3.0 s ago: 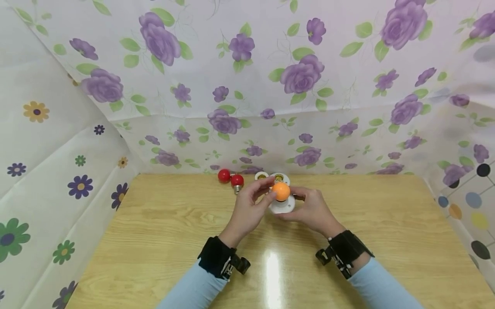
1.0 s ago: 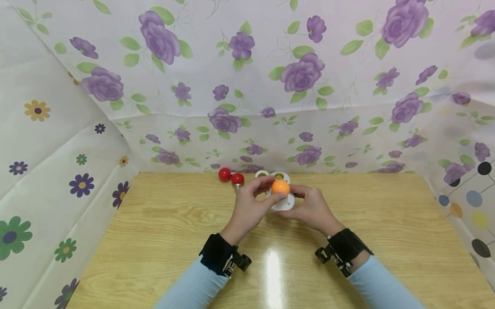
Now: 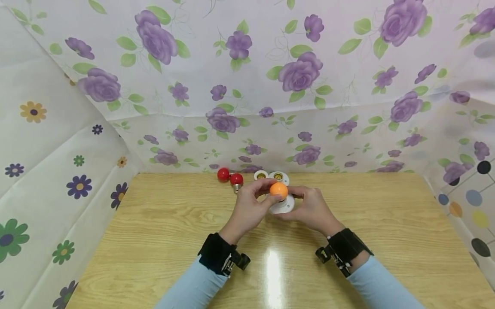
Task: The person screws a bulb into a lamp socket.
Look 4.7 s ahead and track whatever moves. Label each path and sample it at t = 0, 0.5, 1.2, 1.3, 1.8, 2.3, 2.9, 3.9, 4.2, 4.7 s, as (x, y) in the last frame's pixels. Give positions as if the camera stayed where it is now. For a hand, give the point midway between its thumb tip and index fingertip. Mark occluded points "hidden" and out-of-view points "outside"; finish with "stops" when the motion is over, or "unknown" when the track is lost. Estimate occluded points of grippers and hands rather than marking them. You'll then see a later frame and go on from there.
orange bulb: (278, 191) (277, 189) (277, 189) (277, 190) (279, 192) (279, 188) (277, 191) (289, 183) (308, 173) (334, 166)
round white lamp socket: (283, 205) (282, 204) (281, 203) (282, 204) (283, 207) (283, 203) (283, 205) (288, 197) (304, 185) (330, 179)
left hand: (276, 187) (276, 186) (275, 187) (276, 188) (276, 190) (275, 187) (276, 190) (265, 179) (254, 180) (245, 184)
right hand: (275, 203) (274, 201) (274, 201) (274, 202) (275, 203) (275, 200) (275, 203) (285, 194) (300, 185) (325, 179)

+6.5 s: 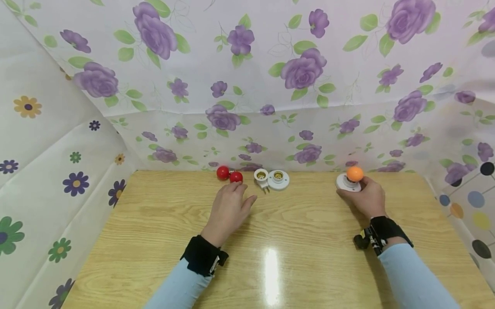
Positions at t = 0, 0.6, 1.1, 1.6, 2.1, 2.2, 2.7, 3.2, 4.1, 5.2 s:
round white lamp socket: (278, 179) (278, 179) (278, 179) (278, 179) (278, 179) (278, 179) (277, 179) (279, 183) (293, 195) (294, 199)
left hand: (248, 192) (248, 190) (248, 189) (254, 195) (254, 196) (254, 196) (251, 196) (246, 192) (237, 180) (242, 180)
right hand: (340, 184) (355, 175) (329, 163) (290, 180) (281, 183) (280, 183) (273, 181) (275, 185) (289, 194) (287, 199)

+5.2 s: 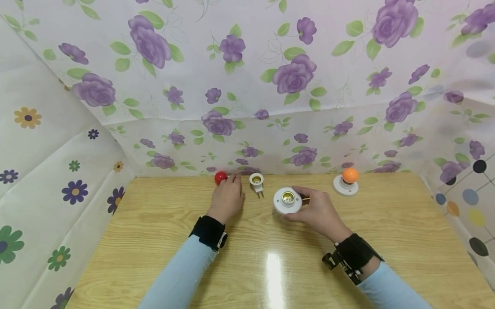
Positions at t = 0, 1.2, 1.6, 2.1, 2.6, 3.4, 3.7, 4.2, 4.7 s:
red bulb: hidden (236, 197) (237, 195) (235, 184) (244, 179) (271, 185) (275, 189) (280, 192) (280, 191)
red bulb: (220, 178) (227, 183) (224, 182) hidden hidden (235, 190) stops
left hand: (239, 184) (234, 193) (235, 192) (234, 183) (246, 178) (272, 186) (276, 189) (281, 192) (281, 191)
right hand: (283, 201) (282, 203) (282, 202) (280, 202) (278, 199) (275, 200) stops

